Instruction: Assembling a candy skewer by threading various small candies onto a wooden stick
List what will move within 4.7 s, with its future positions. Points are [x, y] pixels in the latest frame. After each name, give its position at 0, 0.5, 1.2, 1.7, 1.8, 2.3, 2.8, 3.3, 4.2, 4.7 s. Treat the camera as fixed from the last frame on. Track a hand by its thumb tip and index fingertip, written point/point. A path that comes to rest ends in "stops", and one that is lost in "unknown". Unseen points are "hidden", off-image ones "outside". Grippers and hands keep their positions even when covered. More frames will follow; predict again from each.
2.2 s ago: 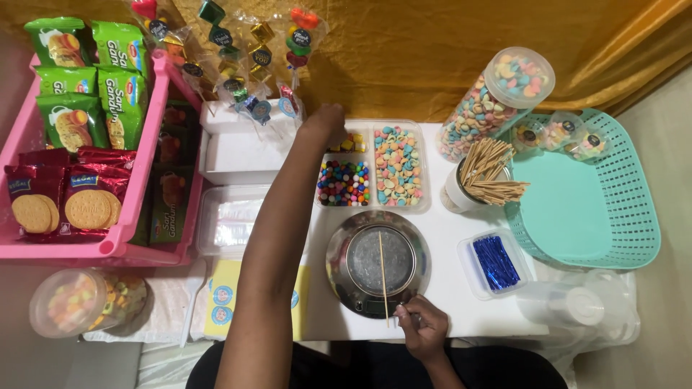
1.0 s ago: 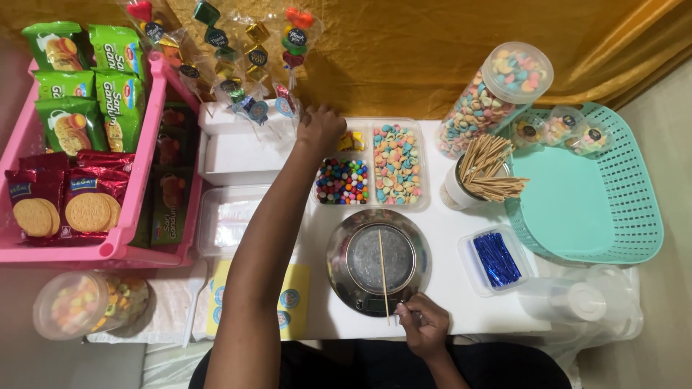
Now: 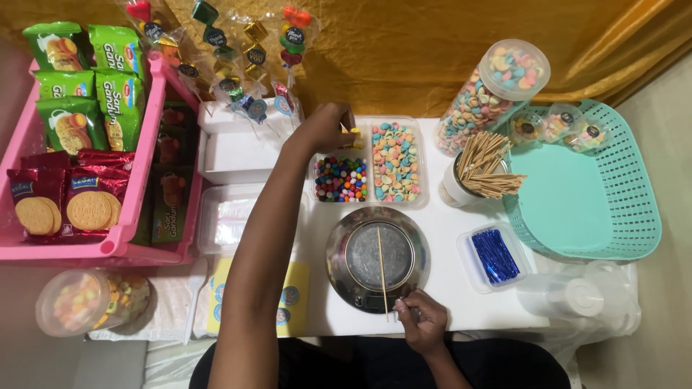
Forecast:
wooden skewer: [383, 273] [384, 276] [390, 266] [382, 265] [383, 265] [384, 265] [385, 266] [388, 268] [393, 262] [394, 260]
yellow square candy: [350, 132] [366, 217] [366, 215] [374, 219] [373, 219] [374, 219] [375, 222] [379, 226] [391, 242] [392, 247]
left hand: [351, 139]/[346, 131] [365, 224]/[366, 211] [360, 220]/[367, 209] [369, 223]/[370, 220] [368, 222]/[369, 221] [370, 222]/[370, 223] [370, 225]/[371, 224] [375, 230]/[375, 227] [389, 246]/[389, 244] [388, 253]/[388, 245]
right hand: [399, 305]/[398, 312] [395, 303]/[396, 306] [390, 301]/[389, 296] [387, 303]/[384, 294] [389, 303]/[386, 294] [388, 303]/[387, 293] [390, 304]/[387, 295] [390, 304]/[388, 293] [394, 301]/[391, 291] [394, 296]/[393, 284]

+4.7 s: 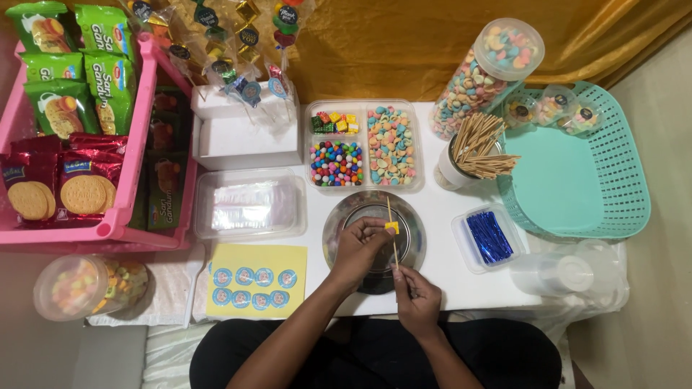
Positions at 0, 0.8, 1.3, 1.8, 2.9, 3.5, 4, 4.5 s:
left hand: [389, 234]/[389, 227] [393, 233]/[391, 230] [391, 231]/[390, 227] [393, 232]/[392, 228] [395, 234]/[394, 234] [392, 233]/[392, 237] [377, 208]/[377, 218] [345, 124]/[342, 116]

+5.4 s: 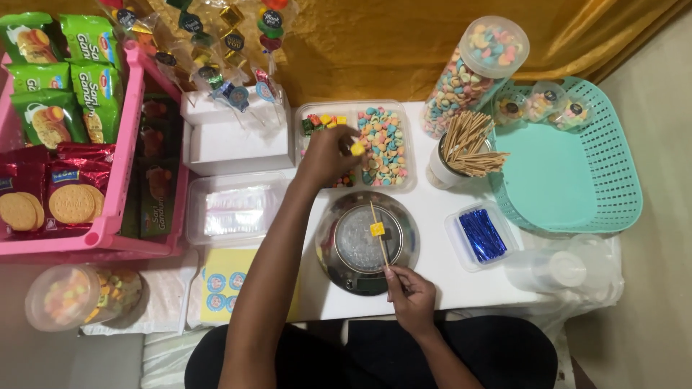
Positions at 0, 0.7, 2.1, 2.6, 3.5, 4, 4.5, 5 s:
yellow square candy: [377, 229] [371, 234] [374, 230] [373, 228] [368, 211] stops
yellow square candy: [357, 149] [353, 205] [365, 202] [363, 203] [362, 188] [362, 191] stops
left hand: [365, 160]/[356, 137] [359, 221]/[356, 199] [365, 209]/[369, 195] [364, 210]/[367, 203] [361, 198]/[359, 190] [362, 201]/[359, 199] stops
right hand: [386, 277]/[383, 268] [383, 281]/[380, 273] [386, 278]/[381, 268] [383, 270]/[379, 262] [369, 217]/[365, 220] stops

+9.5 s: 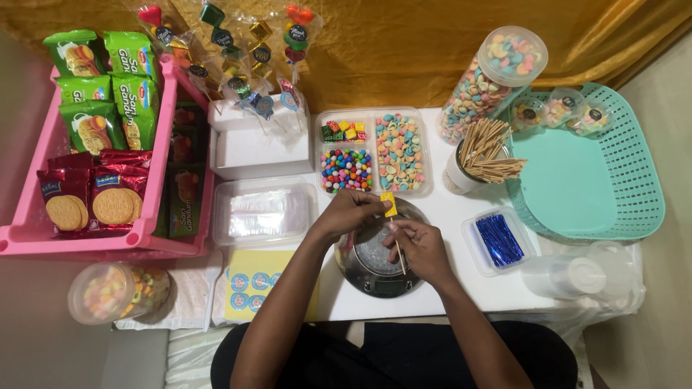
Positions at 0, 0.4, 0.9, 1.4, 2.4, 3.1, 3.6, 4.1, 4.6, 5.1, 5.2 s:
yellow square candy: hidden hidden hidden hidden [373, 176] [370, 187] [373, 186] [373, 188] [379, 195] stops
left hand: [385, 209]/[384, 209] [351, 157]/[350, 159] [355, 131]/[348, 127] [357, 128]/[355, 122] [370, 170]/[366, 172] [366, 182]/[362, 183] [367, 183]/[364, 185] [371, 184]/[367, 184] [380, 188]/[374, 188] stops

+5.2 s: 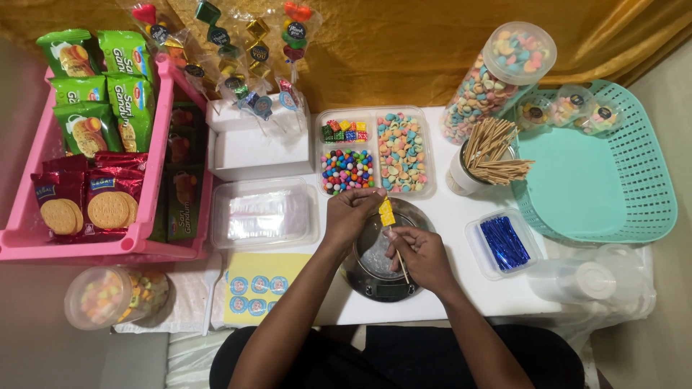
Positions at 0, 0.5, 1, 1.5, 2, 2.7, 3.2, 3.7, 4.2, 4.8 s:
wooden skewer: [395, 238] [394, 244] [400, 265] [396, 263] [396, 262] hidden hidden hidden hidden [396, 266]
yellow square candy: [387, 218] [386, 224] [393, 241] [389, 243] [389, 242] hidden hidden hidden hidden [390, 249]
yellow square candy: [385, 209] [383, 214] [391, 233] [386, 235] [386, 233] hidden hidden hidden hidden [387, 239]
yellow square candy: [385, 199] [383, 204] [387, 222] [382, 221] [382, 221] hidden hidden [384, 223] stops
left hand: [384, 194]/[377, 192] [381, 200]/[373, 198] [389, 220]/[383, 213] [389, 227]/[381, 216] [388, 232]/[380, 214] [373, 215]/[371, 209] [378, 220]/[372, 213] [378, 223]/[370, 213] [377, 222]/[370, 213] [249, 212]/[247, 214]
right hand: [392, 236]/[386, 236] [392, 241]/[388, 239] [403, 276]/[399, 272] [400, 275]/[403, 268] [400, 276]/[411, 269] [356, 269]/[379, 224] [355, 272]/[383, 222] [362, 285]/[386, 235] [359, 284]/[384, 235] [397, 259]/[409, 231]

